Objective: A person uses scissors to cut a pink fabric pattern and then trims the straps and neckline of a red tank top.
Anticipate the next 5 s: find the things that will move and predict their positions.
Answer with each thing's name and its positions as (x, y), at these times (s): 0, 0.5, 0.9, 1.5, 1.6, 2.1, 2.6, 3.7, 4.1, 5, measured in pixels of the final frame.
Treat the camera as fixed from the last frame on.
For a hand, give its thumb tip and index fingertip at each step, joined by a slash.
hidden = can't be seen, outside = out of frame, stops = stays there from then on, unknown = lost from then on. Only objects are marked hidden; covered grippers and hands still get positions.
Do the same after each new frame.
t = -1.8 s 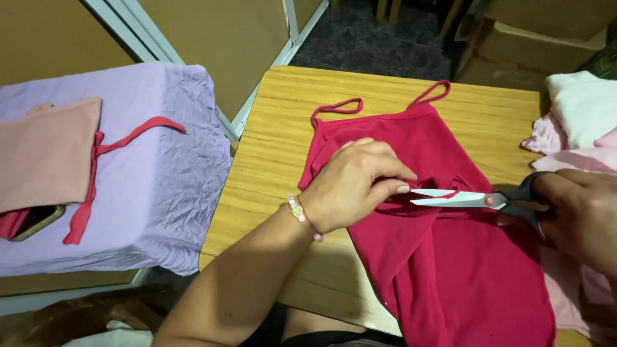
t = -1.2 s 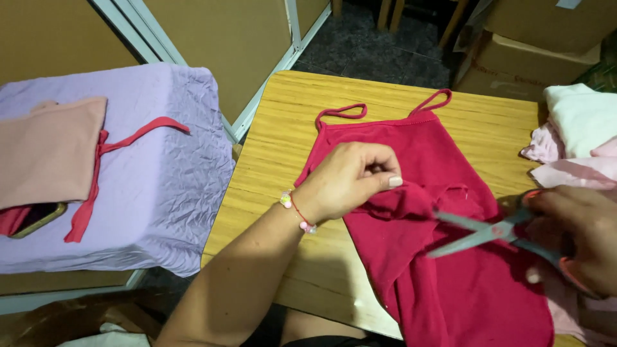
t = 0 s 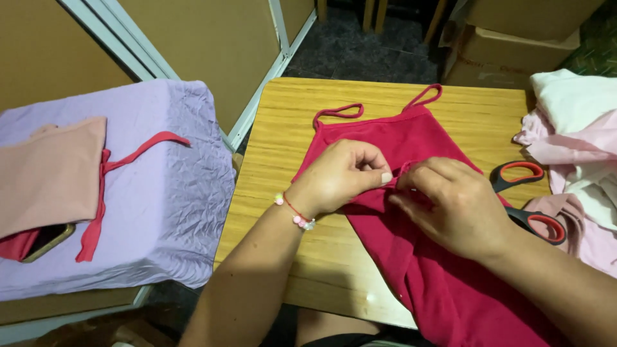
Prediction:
red tank top: (424, 222) (424, 220) (429, 220) (433, 220) (431, 220) (432, 219) (432, 218) (435, 217) stops
left hand: (392, 177)/(386, 185) (394, 176)/(388, 183) (391, 174)/(392, 178) (394, 178)/(396, 180) (385, 172)/(388, 175) (376, 185)/(382, 188) (392, 186)/(390, 188) (388, 192)/(382, 188) (373, 172)/(380, 177) (364, 179)/(375, 178)
right hand: (393, 196)/(407, 190) (399, 189)/(402, 192) (407, 196)/(411, 192) (423, 186)/(422, 185) (427, 184)/(428, 185) (434, 186)/(435, 189) (431, 188)/(428, 181) (445, 181)/(441, 176) (448, 178)/(445, 174) (440, 196)/(439, 198)

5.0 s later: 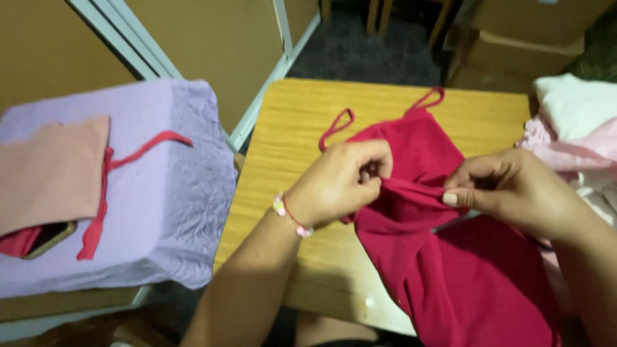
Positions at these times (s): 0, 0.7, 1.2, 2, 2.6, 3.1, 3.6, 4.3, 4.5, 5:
scissors with black and red handles: (470, 214) (470, 214) (470, 214) (481, 202) (514, 217) (509, 218) (506, 217) (470, 202) (477, 205) (505, 215)
left hand: (369, 179)/(379, 178) (429, 191)/(422, 186) (418, 182)/(419, 184) (417, 182)/(418, 185) (412, 179)/(417, 178) (416, 173)/(425, 173) (421, 183)/(429, 180) (426, 202)/(434, 194) (426, 201)/(435, 198) (418, 186)/(420, 183)
right hand: (445, 198)/(443, 200) (448, 201)/(440, 193) (443, 203)/(434, 196) (537, 205)/(506, 181) (565, 226)/(558, 202) (531, 274)/(536, 218) (525, 272)/(535, 234) (489, 251)/(501, 217) (491, 248)/(514, 225) (515, 258)/(536, 237)

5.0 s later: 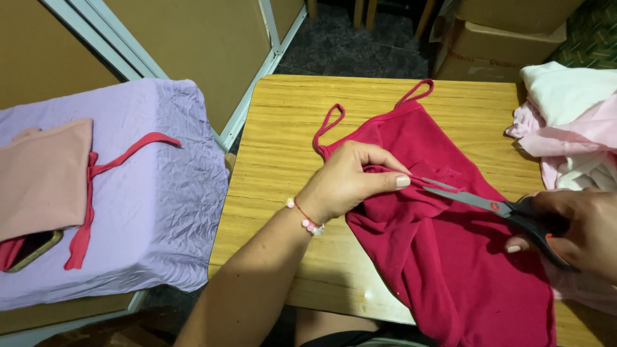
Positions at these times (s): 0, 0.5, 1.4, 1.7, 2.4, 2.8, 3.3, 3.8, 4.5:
scissors with black and red handles: (496, 206) (494, 209) (490, 208) (481, 203) (477, 202) (484, 202) (472, 202) (496, 207) (523, 215)
left hand: (409, 181)/(411, 179) (412, 181)/(414, 180) (420, 190)/(423, 186) (422, 191)/(420, 190) (423, 190)/(421, 187) (417, 191)/(419, 186) (424, 198)/(427, 187) (409, 194)/(410, 188) (398, 212)/(394, 199)
right hand: (507, 247)/(526, 225) (496, 246)/(512, 229) (502, 250)/(513, 226) (493, 248)/(508, 215) (490, 251)/(505, 218) (496, 243)/(517, 216) (485, 250)/(521, 222) (505, 247)/(536, 231) (543, 246)/(581, 246)

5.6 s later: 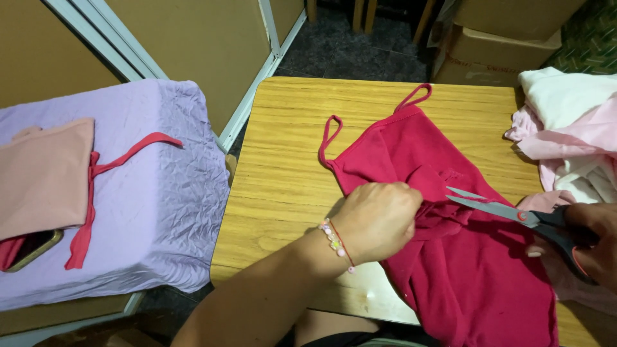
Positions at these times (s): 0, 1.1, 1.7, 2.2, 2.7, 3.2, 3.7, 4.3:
scissors with black and red handles: (523, 217) (530, 220) (528, 225) (523, 225) (522, 226) (522, 226) (521, 225) (509, 223)
left hand: (402, 216)/(402, 214) (396, 176)/(396, 177) (401, 186)/(402, 184) (429, 200)/(434, 200) (425, 197)/(425, 200) (416, 200)/(429, 195) (436, 203)/(433, 202) (439, 212)/(440, 206)
right hand: (532, 251)/(569, 246) (562, 253)/(574, 244) (555, 254)/(579, 252) (532, 259)/(563, 250) (541, 254)/(582, 250) (535, 257)/(566, 250) (526, 258)/(579, 256) (516, 264)/(544, 243)

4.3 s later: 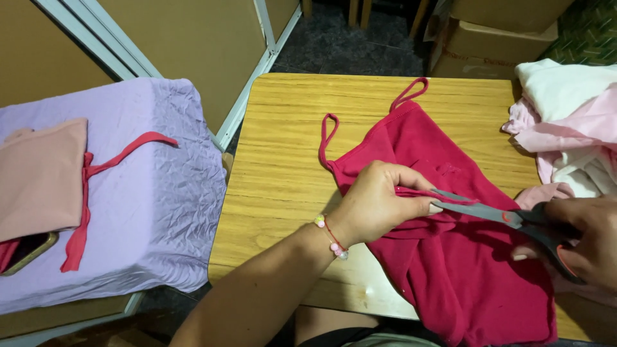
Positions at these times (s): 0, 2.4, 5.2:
left hand: (437, 207)/(438, 201) (391, 218)/(389, 204) (415, 193)/(424, 181)

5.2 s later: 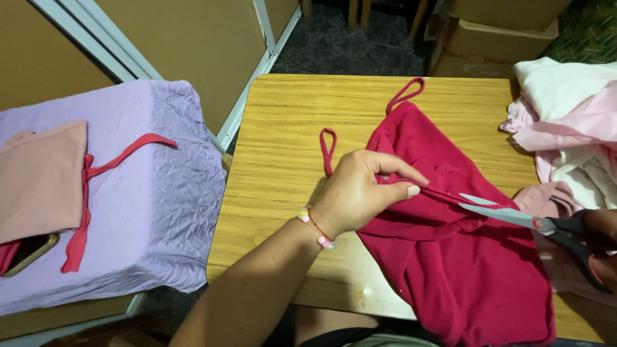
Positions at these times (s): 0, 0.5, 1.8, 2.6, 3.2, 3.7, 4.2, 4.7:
scissors with black and red handles: hidden (533, 220) (523, 224) (516, 226) (517, 225) (515, 225) (514, 220) (515, 201)
left hand: (417, 191)/(426, 179) (427, 212)/(431, 206) (418, 199)/(421, 198) (438, 204)/(437, 196) (440, 194)/(438, 202) (436, 205)/(438, 197) (432, 198)/(437, 192) (414, 175)/(394, 196)

